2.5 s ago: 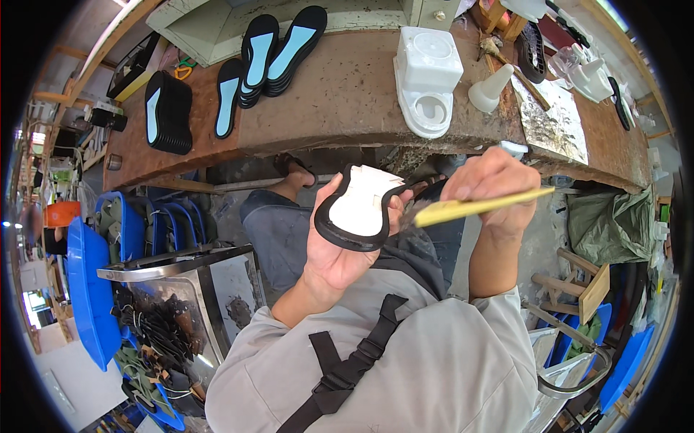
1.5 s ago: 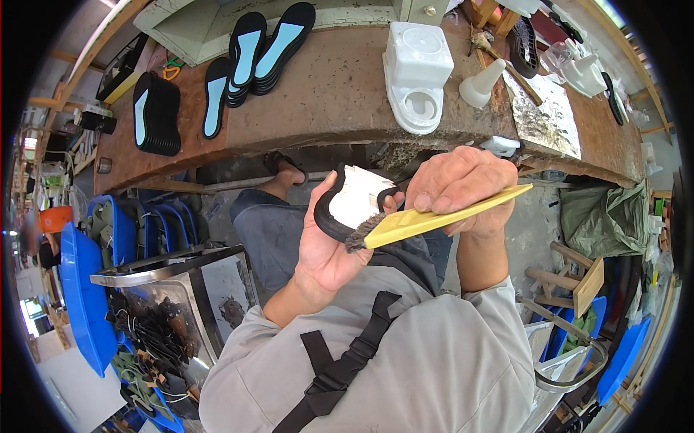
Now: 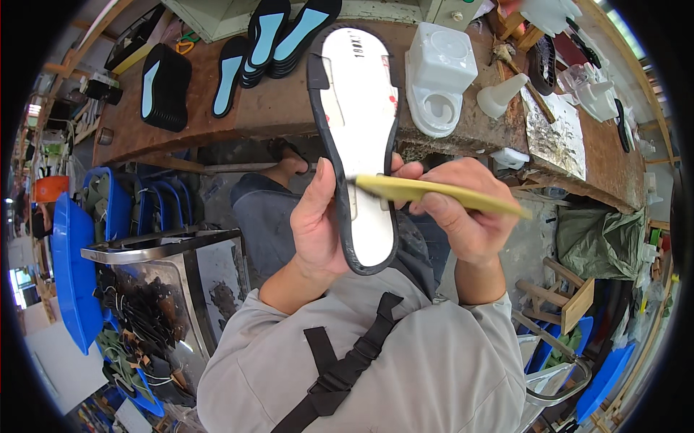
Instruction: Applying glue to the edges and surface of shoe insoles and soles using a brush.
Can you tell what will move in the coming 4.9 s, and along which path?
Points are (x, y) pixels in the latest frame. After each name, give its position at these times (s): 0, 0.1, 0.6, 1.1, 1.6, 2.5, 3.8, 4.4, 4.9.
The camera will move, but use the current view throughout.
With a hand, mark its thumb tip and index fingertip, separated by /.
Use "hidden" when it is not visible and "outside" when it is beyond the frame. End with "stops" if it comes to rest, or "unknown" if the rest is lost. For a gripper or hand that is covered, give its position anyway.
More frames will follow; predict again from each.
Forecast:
white insole with black rim: (361, 146) (358, 143) (350, 135) (353, 124) (291, 141) (345, 127) (372, 177) (392, 194) (396, 195)
yellow glue brush: (434, 194) (427, 226) (501, 164) (489, 142) (467, 125) (467, 122) (474, 226) (486, 225) (498, 207)
left hand: (310, 161)/(384, 140) (317, 158)/(388, 143) (302, 142)/(369, 114) (331, 149)/(369, 109) (330, 136)/(296, 93) (358, 125)/(334, 107) (369, 160)/(352, 133) (375, 196)/(371, 142) (381, 209)/(376, 148)
right hand: (419, 207)/(420, 185) (421, 225)/(423, 206) (514, 162)/(501, 152) (493, 142)/(483, 136) (462, 123)/(461, 120) (464, 119)/(461, 119) (479, 234)/(469, 215) (489, 236)/(494, 208) (508, 213)/(499, 191)

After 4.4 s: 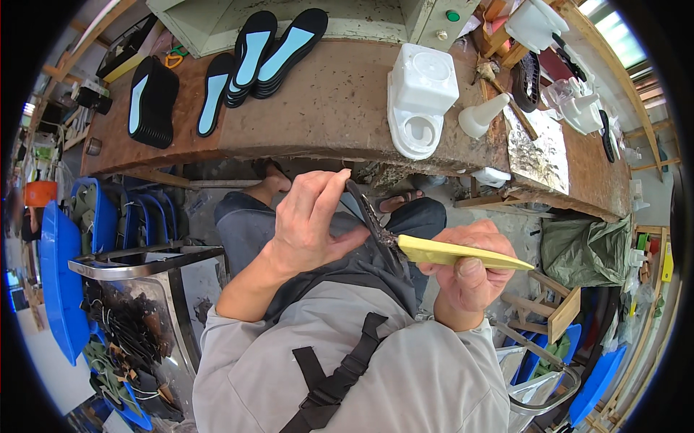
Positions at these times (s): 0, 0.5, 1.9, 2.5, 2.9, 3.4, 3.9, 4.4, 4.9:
white insole with black rim: (369, 220) (373, 221) (372, 223) (372, 222) (374, 229) (368, 226) (354, 221) (339, 222) (315, 171)
yellow glue brush: (458, 253) (471, 235) (442, 245) (433, 263) (461, 194) (463, 261) (464, 258) (436, 226) (452, 151)
left hand: (353, 220)/(347, 171) (359, 233)/(353, 176) (378, 279)/(370, 203) (377, 302)/(374, 224) (376, 300)/(374, 219) (371, 285)/(370, 207) (335, 219)/(328, 173) (335, 200)/(318, 181) (307, 197)/(330, 173)
right hand: (462, 264)/(466, 237) (481, 241)/(472, 219) (440, 261)/(446, 235) (430, 273)/(442, 256) (465, 202)/(451, 193) (460, 270)/(462, 250) (464, 267)/(462, 245) (432, 240)/(429, 224) (449, 147)/(445, 146)

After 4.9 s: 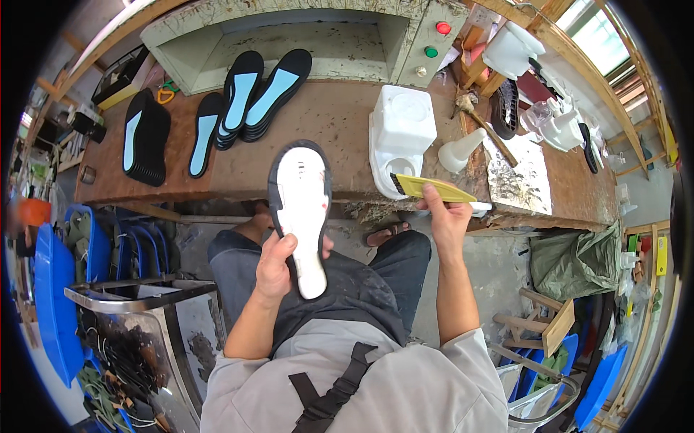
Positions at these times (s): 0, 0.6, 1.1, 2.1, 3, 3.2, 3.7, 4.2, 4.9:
white insole with black rim: (301, 216) (321, 214) (332, 220) (339, 230) (332, 246) (325, 258) (320, 257) (302, 260) (322, 233)
yellow glue brush: (432, 189) (422, 181) (429, 186) (415, 226) (384, 303) (416, 260) (384, 323) (444, 271) (368, 286)
left hand: (295, 241)/(316, 218) (320, 243)/(324, 208) (329, 251)/(331, 213) (332, 300)/(327, 235) (322, 310)/(322, 264) (316, 310)/(316, 273) (310, 315)/(312, 281) (302, 330)/(292, 265) (312, 306)/(309, 257)
right hand: (429, 187)/(425, 185) (415, 180)/(413, 179) (423, 182)/(420, 183) (407, 238)/(409, 215) (387, 297)/(386, 285) (394, 259)/(407, 245) (378, 310)/(377, 297) (413, 267)/(429, 250) (358, 288)/(359, 272)

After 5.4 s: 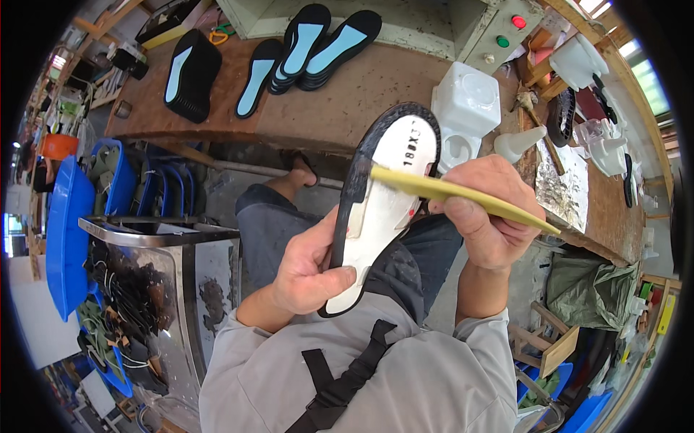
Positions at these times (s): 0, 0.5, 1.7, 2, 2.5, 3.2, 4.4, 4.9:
white insole with black rim: (377, 206) (367, 207) (352, 193) (352, 188) (350, 193) (277, 197) (260, 212) (311, 188)
yellow glue brush: (458, 197) (483, 185) (472, 163) (480, 160) (431, 231) (422, 309) (462, 276) (415, 284)
left hand: (348, 278)/(367, 205) (339, 279)/(353, 200) (318, 197)/(365, 180) (321, 195)/(367, 176) (308, 216)/(372, 165) (271, 318)/(313, 162) (232, 314)/(277, 170) (258, 220)/(328, 137)
right hand: (446, 202)/(451, 180) (470, 192)/(476, 176) (465, 161)/(466, 157) (476, 156)/(473, 158) (410, 241)/(412, 223) (406, 311)/(418, 296) (438, 280)/(440, 264) (402, 300)/(400, 282)

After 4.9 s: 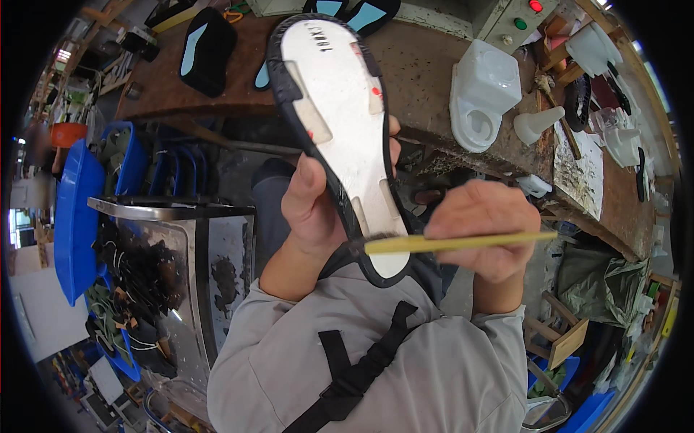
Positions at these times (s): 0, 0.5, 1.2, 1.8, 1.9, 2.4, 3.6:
white insole with black rim: (345, 141) (373, 143) (377, 143) (371, 141) (368, 142) (369, 153) (358, 126)
yellow glue brush: (453, 241) (480, 307) (465, 309) (473, 268) (478, 232) (480, 219) (457, 258)
left hand: (291, 165)/(360, 96) (302, 127)/(394, 89) (308, 107)/(406, 86) (309, 159)/(391, 95) (307, 170)/(380, 97) (293, 200)/(392, 117) (295, 114)/(372, 84)
right hand: (439, 260)/(438, 238) (471, 305)/(471, 290) (475, 311)/(475, 300) (457, 278)/(468, 259) (447, 248)/(462, 224) (456, 223)/(467, 200) (459, 273)/(456, 259)

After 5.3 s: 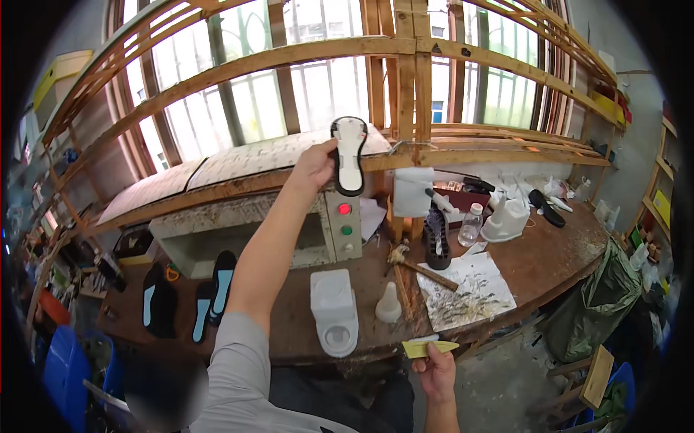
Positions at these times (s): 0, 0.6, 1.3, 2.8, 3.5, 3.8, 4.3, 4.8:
white insole with black rim: (349, 156) (378, 150) stops
yellow glue brush: (428, 347) (426, 336) (367, 328) (339, 322) stops
left hand: (336, 139)/(345, 139) (338, 137)/(334, 140) (273, 316)/(269, 306) (320, 159)/(312, 157) stops
right hand: (434, 343)/(427, 346) (430, 334)/(425, 335) (367, 325)/(373, 328) (412, 157)/(412, 167) (401, 159)/(406, 172) (427, 159)/(432, 161) (420, 160)/(425, 157) (429, 160)/(427, 157)

